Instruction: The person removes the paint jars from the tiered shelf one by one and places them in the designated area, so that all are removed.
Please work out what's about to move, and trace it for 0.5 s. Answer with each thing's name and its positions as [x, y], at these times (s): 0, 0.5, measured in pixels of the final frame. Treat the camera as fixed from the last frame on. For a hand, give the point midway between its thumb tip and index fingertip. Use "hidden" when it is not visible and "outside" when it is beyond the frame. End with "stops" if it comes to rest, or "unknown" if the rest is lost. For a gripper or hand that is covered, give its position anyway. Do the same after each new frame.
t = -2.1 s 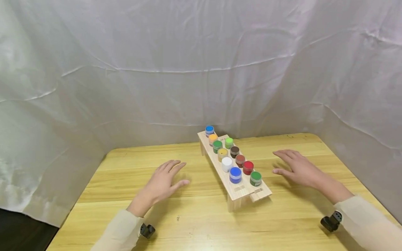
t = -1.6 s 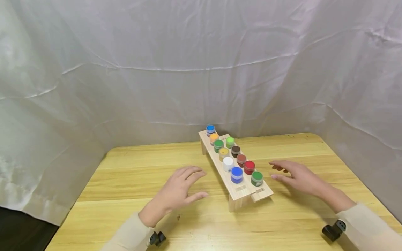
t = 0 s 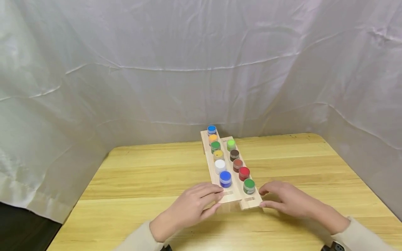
wooden two-tier shelf: [229, 169] [220, 173]
left hand: [223, 201] [203, 204]
right hand: [260, 199] [252, 204]

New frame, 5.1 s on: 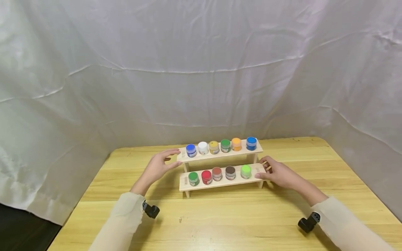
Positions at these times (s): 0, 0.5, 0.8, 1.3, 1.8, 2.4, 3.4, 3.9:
left hand: [183, 157] [182, 157] [182, 157] [182, 157] [182, 156] [181, 156] [188, 152] [195, 148]

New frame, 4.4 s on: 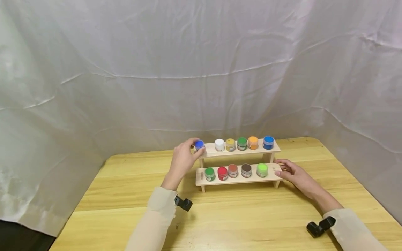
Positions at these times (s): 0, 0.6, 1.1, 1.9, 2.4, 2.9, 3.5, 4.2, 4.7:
dark blue paint jar: [200, 146] [184, 150] [182, 158] [184, 168] [188, 173] stops
left hand: [204, 145] [189, 148] [186, 157] [188, 166] [192, 171] [190, 167] [188, 151] [210, 143] [220, 141]

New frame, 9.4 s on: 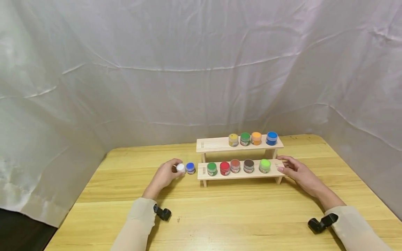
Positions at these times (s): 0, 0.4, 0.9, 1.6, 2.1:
left hand: [185, 168] [183, 164] [187, 157] [212, 144] [227, 137]

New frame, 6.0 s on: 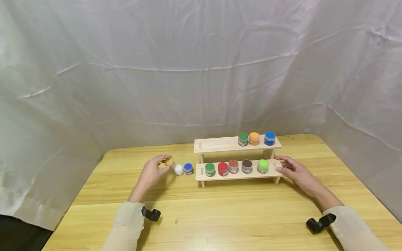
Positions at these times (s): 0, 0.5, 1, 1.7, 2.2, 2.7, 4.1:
yellow paint jar: [169, 163] [168, 168] [169, 170] stops
left hand: [173, 161] [173, 165] [174, 168] [174, 165] [179, 159] [199, 151] [245, 135]

